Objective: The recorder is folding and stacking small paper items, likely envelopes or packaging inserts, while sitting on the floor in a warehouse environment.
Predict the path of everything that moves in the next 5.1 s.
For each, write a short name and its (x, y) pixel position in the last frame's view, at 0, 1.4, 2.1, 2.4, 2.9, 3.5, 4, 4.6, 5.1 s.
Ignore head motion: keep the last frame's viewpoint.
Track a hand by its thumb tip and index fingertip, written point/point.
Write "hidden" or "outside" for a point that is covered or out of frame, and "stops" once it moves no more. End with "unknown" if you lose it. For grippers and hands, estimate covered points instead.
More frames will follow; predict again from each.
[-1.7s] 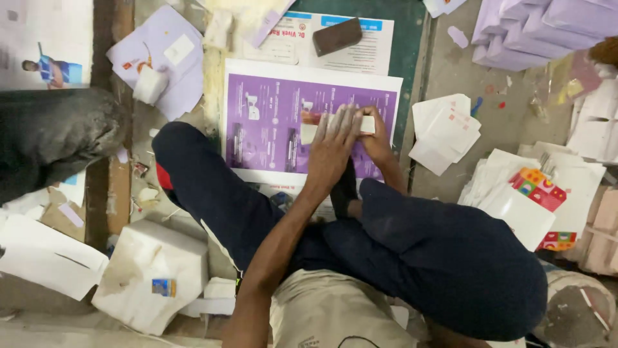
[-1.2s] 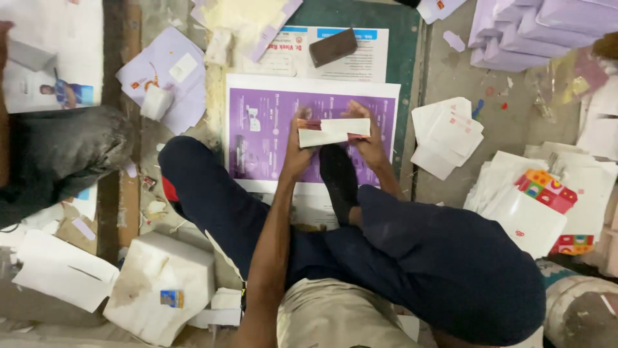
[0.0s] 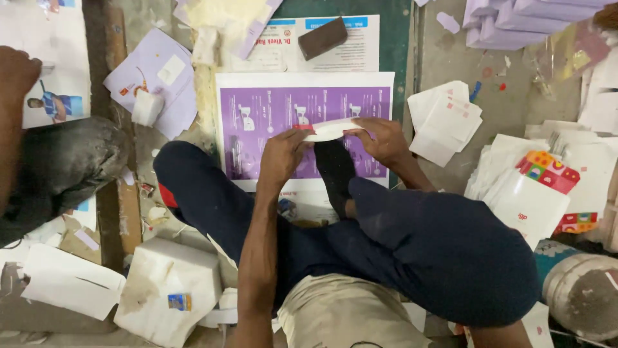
stack of white envelopes with colorful flaps: (330, 130) (330, 131) (354, 134) (444, 202) outside stops
stack of white envelopes with colorful flaps: (530, 197) (530, 197) (530, 197) (530, 197) (530, 197) (530, 197) (530, 197) (556, 213) (554, 213)
left hand: (312, 148)/(312, 137) (314, 144)/(306, 128) (338, 151)/(338, 137) (385, 180)/(389, 168) (345, 143)/(348, 143) (328, 142)/(328, 151) (330, 129)/(322, 142) (336, 147)/(330, 148) (337, 149)/(329, 147)
right hand: (356, 132)/(353, 123) (342, 135)/(347, 122) (383, 149)/(391, 129) (482, 240)/(495, 228) outside (549, 304)/(565, 305) (510, 221)/(524, 221) (503, 211)/(528, 206) (516, 223)/(527, 200)

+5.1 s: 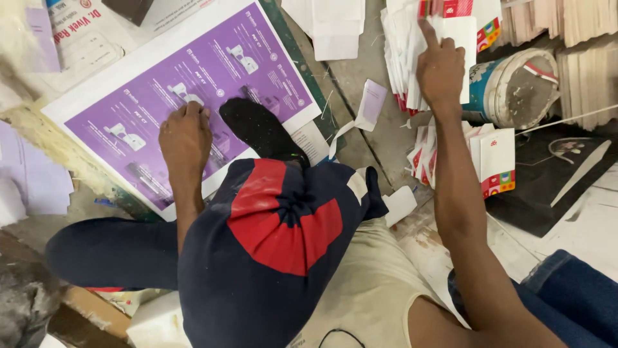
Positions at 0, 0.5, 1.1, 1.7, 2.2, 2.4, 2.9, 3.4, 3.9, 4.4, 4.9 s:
stack of white envelopes with colorful flaps: (449, 46) (414, 70) (227, 55) (223, 59) (225, 57) (220, 60) (240, 93) (229, 107) (230, 111) (229, 124) (196, 115)
left hand: (205, 109)/(198, 112) (237, 104)/(218, 82) (236, 101)/(209, 80) (228, 91)/(197, 77) (224, 91)/(198, 77) (219, 101)/(190, 82) (224, 112)/(211, 100) (208, 130)/(186, 114) (214, 133)/(195, 130) (205, 142)/(188, 136) (174, 132)/(173, 134)
right hand: (427, 54)/(425, 22) (411, 70)/(420, 57) (237, 84)/(240, 64) (237, 81)/(236, 47) (248, 80)/(246, 52) (245, 78)/(256, 30) (254, 92)/(251, 67) (232, 113)/(235, 95) (245, 113)/(242, 80) (227, 128)/(230, 114) (206, 106)/(208, 77)

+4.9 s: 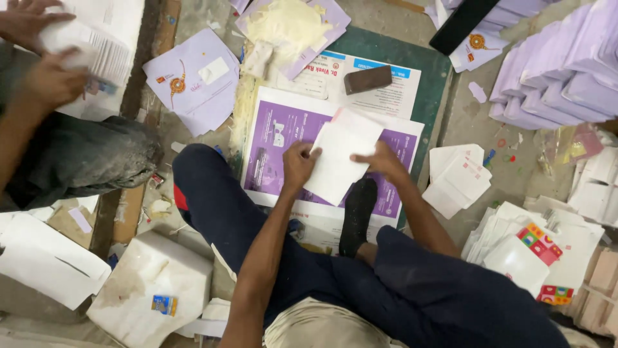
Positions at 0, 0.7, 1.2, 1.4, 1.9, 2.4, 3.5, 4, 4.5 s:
stack of white envelopes with colorful flaps: (342, 155) (376, 138) (365, 152) (367, 152) (369, 158) (368, 153) (364, 154) (376, 148) (379, 156)
left hand: (321, 150)/(317, 150) (353, 158)/(350, 154) (373, 172)/(368, 143) (374, 171)/(371, 138) (364, 177)/(369, 138) (350, 166)/(355, 132) (375, 132)/(372, 149) (376, 158)/(379, 159) (340, 135)/(345, 149)
right hand: (352, 156)/(364, 144) (362, 143)/(369, 139) (369, 159)/(366, 170) (372, 161)/(376, 176) (370, 173)/(360, 163) (360, 172)/(345, 157) (356, 170)/(343, 152) (366, 171)/(359, 159) (359, 179)/(348, 171)

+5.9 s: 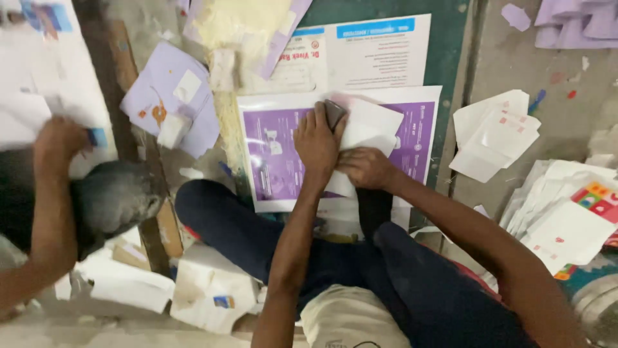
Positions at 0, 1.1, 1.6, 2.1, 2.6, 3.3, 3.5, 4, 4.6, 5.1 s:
stack of white envelopes with colorful flaps: (362, 140) (365, 147) (363, 131) (358, 151) (345, 154) (351, 148) (345, 141) (358, 133) (359, 147) (362, 146)
dark brown rectangular block: (331, 115) (332, 147) (292, 137) (293, 158) (293, 158) (275, 135) (270, 124) (318, 135) (334, 128) (339, 130)
left hand: (348, 123)/(321, 107) (349, 144)/(321, 129) (319, 136)/(302, 117) (344, 159)/(324, 170) (333, 160)/(319, 174) (299, 126)/(267, 124) (281, 105)/(264, 114) (328, 119)/(305, 115) (343, 113)/(320, 109) (350, 116)/(334, 114)
right hand: (348, 168)/(342, 165) (371, 126)/(334, 117) (375, 133)/(335, 115) outside outside (368, 119)/(325, 112) (368, 120)/(325, 110) (364, 124)/(326, 106) (367, 170)/(348, 145) (371, 170)/(353, 145)

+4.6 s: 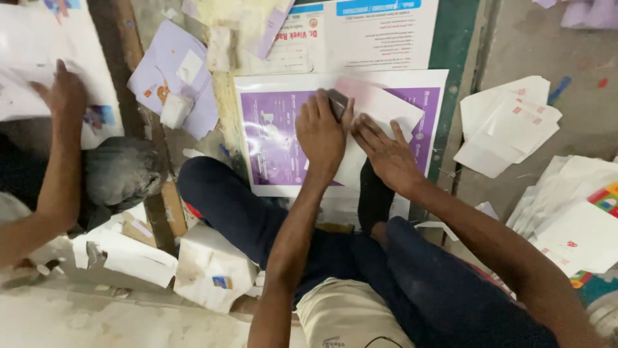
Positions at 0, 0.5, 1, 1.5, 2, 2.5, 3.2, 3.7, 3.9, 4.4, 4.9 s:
stack of white envelopes with colorful flaps: (367, 130) (371, 130) (371, 133) (366, 130) (360, 132) (367, 127) (347, 138) (339, 149) (344, 166) (367, 141) (372, 146)
dark brown rectangular block: (335, 105) (339, 106) (332, 136) (341, 132) (324, 148) (334, 106) (329, 40) stops
left hand: (348, 94)/(326, 91) (356, 97)/(340, 96) (346, 129)/(323, 114) (354, 129)/(328, 115) (335, 134)/(322, 126) (348, 104)/(329, 102) (343, 153)/(319, 130) (327, 155)/(318, 136) (334, 168)/(326, 155) (347, 118)/(355, 107) (343, 156)/(341, 137)
right hand: (376, 155)/(356, 129) (380, 155)/(361, 129) (375, 120)/(361, 108) (377, 121)/(356, 112) (378, 126)/(356, 115) (378, 131)/(356, 119) (351, 134)/(367, 87) (331, 134)/(327, 128) (349, 152)/(343, 140) (377, 169)/(380, 167) (379, 155)/(394, 131)

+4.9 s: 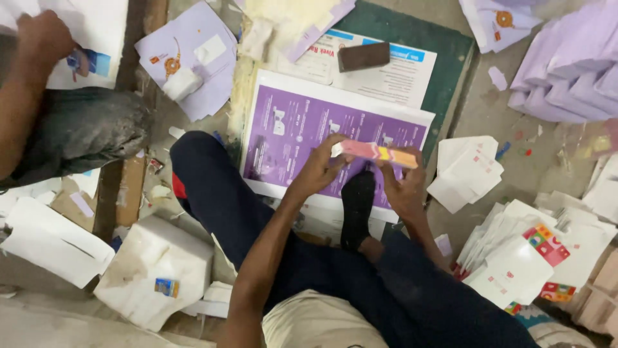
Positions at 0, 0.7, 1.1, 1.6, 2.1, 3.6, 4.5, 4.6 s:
stack of white envelopes with colorful flaps: (375, 155) (380, 157) (361, 177) (383, 159) (377, 156) (366, 145) (361, 154) (361, 157)
left hand: (349, 157)/(347, 143) (352, 167)/(356, 148) (364, 146)/(360, 123) (354, 156)/(360, 136) (350, 158)/(350, 146) (348, 175)/(346, 164) (364, 179)/(364, 141) (362, 181)/(365, 141)
right hand: (380, 162)/(393, 147) (375, 161)/(392, 154) (361, 160)/(368, 138) (375, 160)/(382, 159) (371, 160)/(380, 155) (354, 155)/(364, 154) (383, 170)/(380, 155) (377, 176)/(369, 162)

